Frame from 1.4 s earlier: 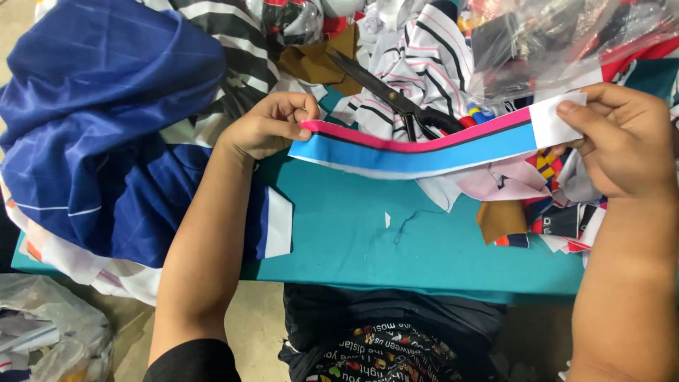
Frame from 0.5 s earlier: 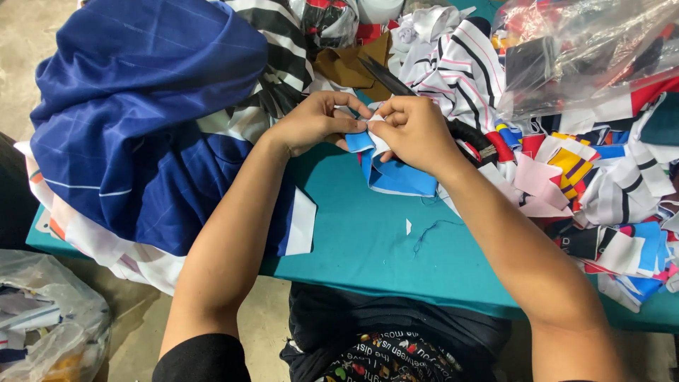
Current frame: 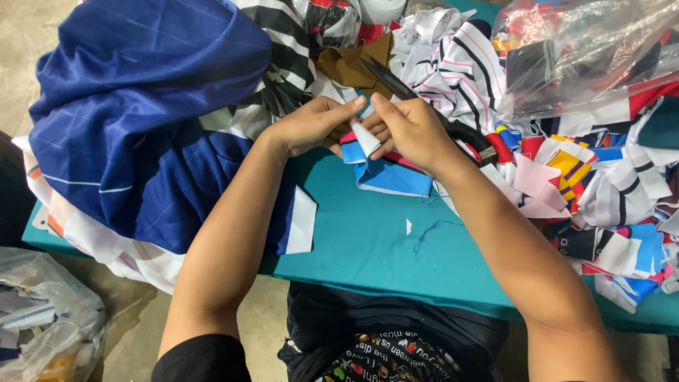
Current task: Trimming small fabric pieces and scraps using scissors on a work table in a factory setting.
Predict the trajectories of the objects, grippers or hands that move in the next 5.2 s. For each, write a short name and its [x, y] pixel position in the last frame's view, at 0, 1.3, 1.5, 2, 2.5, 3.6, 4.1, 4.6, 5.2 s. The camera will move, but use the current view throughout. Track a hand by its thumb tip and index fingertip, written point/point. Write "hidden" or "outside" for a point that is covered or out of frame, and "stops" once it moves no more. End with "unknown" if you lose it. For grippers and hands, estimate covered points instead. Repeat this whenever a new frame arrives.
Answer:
blue, pink and black striped fabric strip: [384, 170] [413, 152] [405, 154] [401, 151] [407, 144] [407, 145] [403, 142] [404, 138] [401, 136]
left hand: [366, 102]/[365, 134] [373, 126]/[377, 123] [375, 145]/[383, 136] [371, 132]/[383, 127] [371, 123]/[377, 116] [377, 124]/[382, 120] [373, 114]/[365, 105] [369, 110]/[361, 107] [365, 111]/[365, 104]
right hand: [373, 98]/[359, 128] [428, 167]/[431, 159] [420, 170]/[424, 160] [422, 164]/[428, 159] [426, 160]/[432, 155] [429, 160]/[433, 157] stops

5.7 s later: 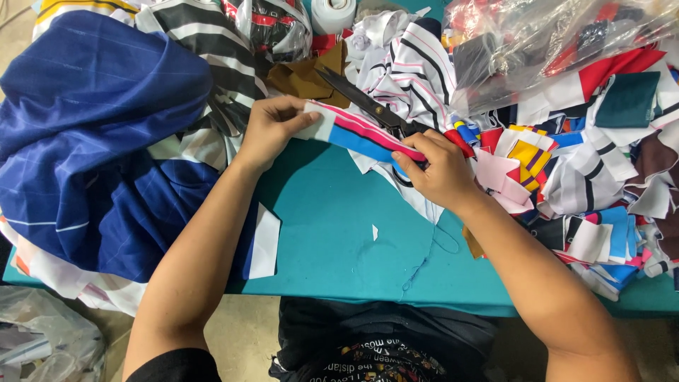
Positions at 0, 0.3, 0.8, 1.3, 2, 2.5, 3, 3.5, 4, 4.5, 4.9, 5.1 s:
blue, pink and black striped fabric strip: [359, 135] [358, 140] [366, 147] [371, 150] [373, 150] [367, 148] [369, 150] [371, 153] [372, 157] [374, 156] [374, 153] [375, 151]
left hand: [325, 116]/[325, 109] [318, 111]/[322, 108] [321, 126]/[327, 121] [336, 144]/[335, 139] [335, 159]/[333, 149] [333, 137]/[327, 137] [333, 134]/[332, 120] [337, 143]/[339, 131] [335, 146]/[336, 137] [334, 154]/[339, 145] [337, 149]/[346, 142] [334, 144]/[345, 139]
right hand: [396, 151]/[402, 151] [394, 153]/[399, 151] [402, 153]/[404, 157] [405, 151]/[405, 156] [404, 151]/[405, 155] [405, 154]/[406, 159] [402, 151]/[406, 146] [403, 157]/[407, 152] [414, 157]/[413, 155] [415, 158]/[412, 154] [411, 162]/[412, 158] [415, 158]/[417, 155]

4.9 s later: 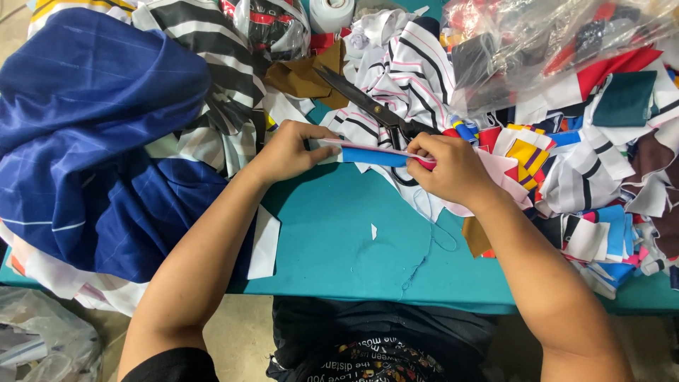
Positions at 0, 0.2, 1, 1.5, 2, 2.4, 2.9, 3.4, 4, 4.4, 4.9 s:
blue, pink and black striped fabric strip: [373, 154] [375, 151] [379, 174] [374, 172] [373, 172] [385, 177] [402, 192] [392, 183] stops
left hand: [336, 149]/[345, 143] [333, 145]/[344, 139] [333, 142]/[331, 135] [335, 141]/[335, 139] [333, 141]/[334, 138] [342, 146]/[337, 144] [373, 201]/[369, 203] [383, 149]/[378, 152] [372, 143]/[371, 142] [376, 142]/[375, 140] [379, 150]/[378, 145]
right hand: [410, 162]/[411, 159] [414, 158]/[416, 155] [415, 174]/[423, 156] [379, 126]/[392, 164] [407, 144]/[376, 114] [435, 191]/[448, 153] [486, 170]/[470, 163] [463, 188]/[453, 169] [417, 135]/[400, 114] [382, 148]/[384, 121] [381, 147]/[380, 141]

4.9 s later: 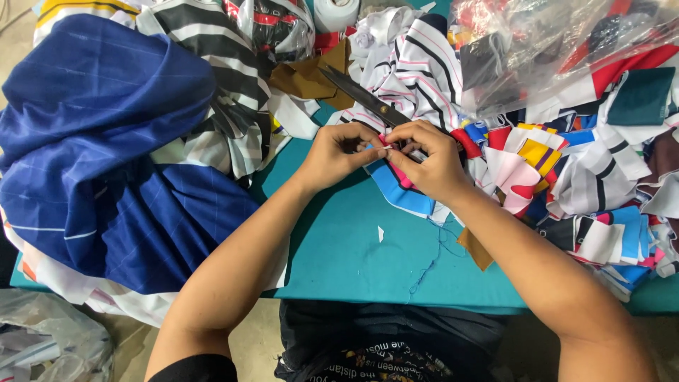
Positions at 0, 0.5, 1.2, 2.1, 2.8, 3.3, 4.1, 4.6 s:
blue, pink and black striped fabric strip: [398, 183] [394, 177] [397, 183] [383, 166] [361, 128] [375, 122] [378, 122] [380, 130]
left hand: [386, 152]/[384, 146] [366, 133]/[373, 130] [381, 137]/[386, 134] [351, 117]/[354, 118] [311, 86]/[316, 88] [314, 85]/[318, 84] [326, 95]/[331, 85] [333, 123]/[342, 101]
right hand: [387, 148]/[387, 142] [405, 139]/[407, 143] [388, 141]/[385, 139] [375, 169]/[377, 157] [397, 152]/[399, 164] [410, 140]/[410, 126] [412, 140]/[417, 117] [421, 141]/[419, 133]

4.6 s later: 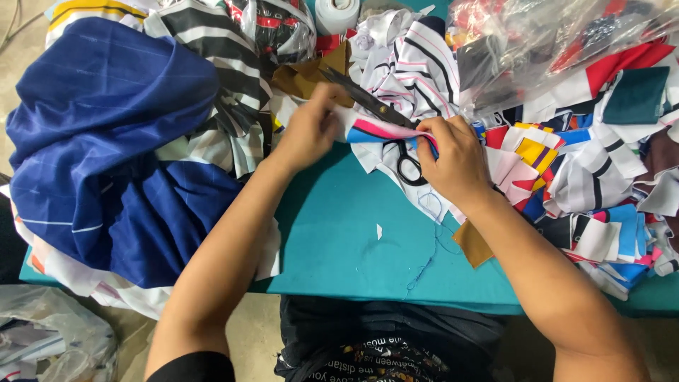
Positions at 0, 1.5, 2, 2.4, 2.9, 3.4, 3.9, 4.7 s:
blue, pink and black striped fabric strip: [382, 128] [415, 116] [391, 128] [388, 139] [406, 137] [408, 160] [381, 180] [372, 181]
left hand: [336, 121]/[344, 100] [403, 99]/[405, 91] [351, 119]/[356, 109] [352, 137]/[356, 130] [361, 151]/[364, 128] [368, 196]/[400, 174] [375, 142]/[387, 176] [369, 181]/[397, 166]
right hand: [423, 139]/[420, 131] [431, 128]/[428, 128] [429, 130]/[428, 129] [433, 126]/[431, 126] [448, 113]/[457, 111] [434, 123]/[459, 103] [389, 158]/[393, 149] [388, 162]/[388, 147]

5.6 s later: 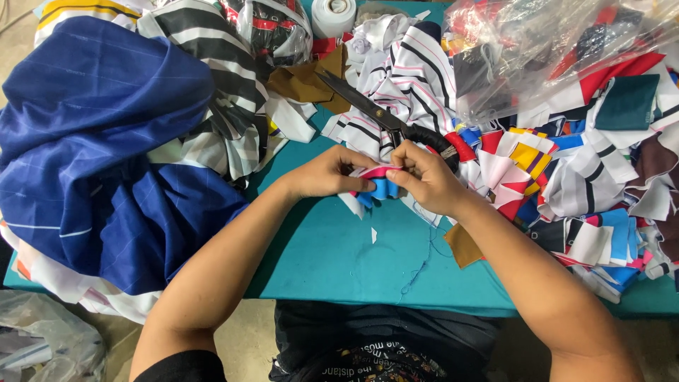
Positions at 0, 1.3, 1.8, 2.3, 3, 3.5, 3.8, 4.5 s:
blue, pink and black striped fabric strip: [377, 185] [381, 159] [380, 162] [384, 164] [381, 159] [375, 168] [379, 164] [389, 178]
left hand: [378, 185]/[394, 180] [363, 152]/[364, 146] [366, 152]/[368, 145] [368, 153]/[369, 145] [362, 149]/[367, 128] [356, 154]/[367, 147] [357, 157]/[375, 139] [373, 169]/[378, 170]
right hand: [390, 173]/[397, 173] [402, 167]/[397, 156] [397, 175]/[396, 166] [395, 183]/[404, 175] [399, 167]/[400, 147] [391, 169]/[392, 163] [393, 169]/[394, 157] [381, 180]/[380, 156]

